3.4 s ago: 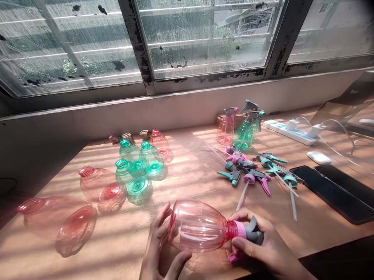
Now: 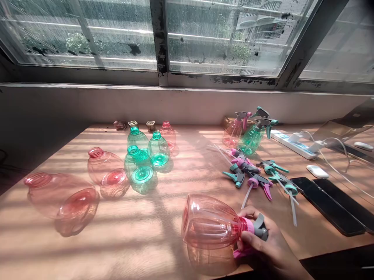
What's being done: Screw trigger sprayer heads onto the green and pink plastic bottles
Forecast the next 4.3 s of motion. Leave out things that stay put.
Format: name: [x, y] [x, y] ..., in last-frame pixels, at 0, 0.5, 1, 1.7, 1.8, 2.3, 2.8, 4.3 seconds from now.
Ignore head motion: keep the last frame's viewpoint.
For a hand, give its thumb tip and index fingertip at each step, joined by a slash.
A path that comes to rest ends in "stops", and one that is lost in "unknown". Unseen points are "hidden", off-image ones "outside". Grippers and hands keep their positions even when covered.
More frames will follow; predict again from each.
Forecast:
pink plastic bottle: [210, 222] [211, 222] [211, 225] [205, 225] [205, 226] [207, 228] [210, 221] [212, 235]
pink and grey trigger sprayer head: [255, 229] [257, 229] [258, 231] [253, 235] [254, 232] [260, 237] [257, 230] [262, 234]
right hand: [242, 232]/[239, 223] [241, 232]/[238, 224] [242, 234]/[239, 225] [236, 241]/[234, 228] [237, 240]/[235, 226] [247, 248]/[239, 233] [243, 232]/[238, 223] [244, 241]/[239, 227]

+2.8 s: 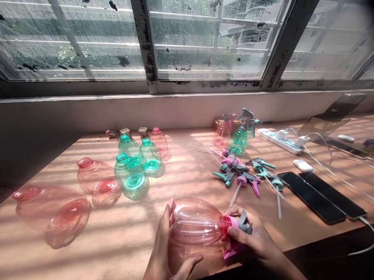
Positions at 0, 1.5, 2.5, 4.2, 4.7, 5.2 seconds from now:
pink plastic bottle: [196, 222] [198, 235] [199, 233] hidden [203, 146] [205, 140]
pink and grey trigger sprayer head: [241, 226] [244, 230] [243, 231] hidden [219, 130] [215, 123]
left hand: [189, 246]/[168, 207] [194, 252]/[172, 206] [191, 254]/[173, 208] unknown
right hand: [226, 230]/[225, 221] [227, 238]/[226, 225] [228, 237]/[226, 233] unknown

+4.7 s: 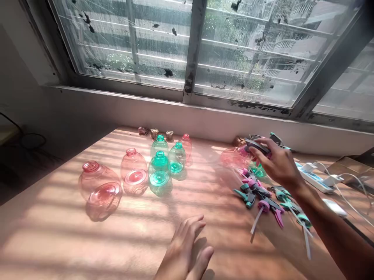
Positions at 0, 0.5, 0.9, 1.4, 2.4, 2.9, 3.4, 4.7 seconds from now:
pink plastic bottle: [233, 159] [233, 154] [234, 150] stops
pink and grey trigger sprayer head: [255, 147] [249, 140] [245, 135] stops
green plastic bottle: [160, 171] [160, 171] [160, 171] [193, 234] [192, 216] [182, 219] [188, 226] [217, 242]
teal and grey trigger sprayer head: [248, 197] [248, 197] [248, 197] [248, 197] [255, 214] [295, 266] [303, 258] [280, 238]
left hand: [207, 250]/[206, 225] [205, 248]/[202, 218] [168, 161]/[159, 143] [210, 237]/[201, 203] [207, 237]/[181, 204] [174, 218]/[170, 200] [184, 223]/[174, 198] [229, 274]/[206, 212]

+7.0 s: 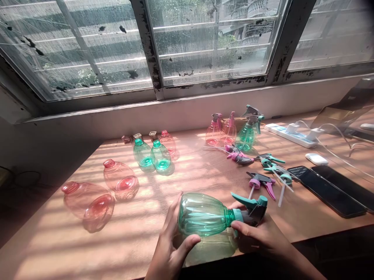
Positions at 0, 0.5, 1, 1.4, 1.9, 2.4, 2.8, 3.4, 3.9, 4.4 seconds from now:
green plastic bottle: [203, 215] [202, 213] [203, 211] [202, 211] [202, 211] [202, 209] [204, 207] [204, 210] stops
teal and grey trigger sprayer head: [252, 212] [251, 212] [250, 210] [251, 214] [251, 217] [249, 218] [252, 210] [254, 214] [255, 215] [254, 219]
left hand: [197, 234]/[184, 198] [194, 228]/[184, 196] [187, 225]/[184, 203] [191, 228]/[185, 205] [191, 227]/[185, 203] [194, 226]/[187, 203] [194, 224]/[187, 204] [195, 224]/[190, 207] [194, 225]/[191, 207] [189, 222]/[189, 208]
right hand: [232, 221]/[231, 213] [230, 221]/[228, 209] [229, 218]/[227, 209] [232, 221]/[230, 217] [230, 224]/[229, 219] [229, 223]/[228, 216] [231, 214]/[228, 210] [231, 219]/[228, 207] [232, 221]/[234, 219] [231, 226]/[231, 218]

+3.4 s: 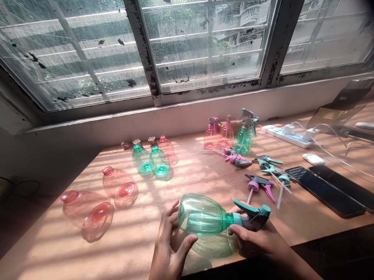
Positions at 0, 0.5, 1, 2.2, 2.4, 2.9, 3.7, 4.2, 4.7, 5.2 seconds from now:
teal and grey trigger sprayer head: [252, 218] [253, 218] [252, 222] [254, 216] [252, 225] [252, 224] [254, 214] [254, 215] [255, 227] [255, 221]
left hand: [194, 230]/[188, 212] [193, 230]/[189, 212] [188, 227]/[188, 214] [191, 229]/[187, 210] [187, 229]/[184, 211] [191, 233]/[184, 208] [187, 227]/[188, 214] [185, 224]/[184, 216] [185, 225]/[183, 212] [191, 229]/[185, 208]
right hand: [229, 223]/[227, 211] [230, 225]/[233, 224] [230, 230]/[229, 222] [232, 223]/[230, 217] [228, 231]/[228, 223] [228, 229]/[228, 223] [232, 219]/[227, 215] [230, 220]/[228, 214] [228, 231]/[228, 225] [231, 228]/[230, 225]

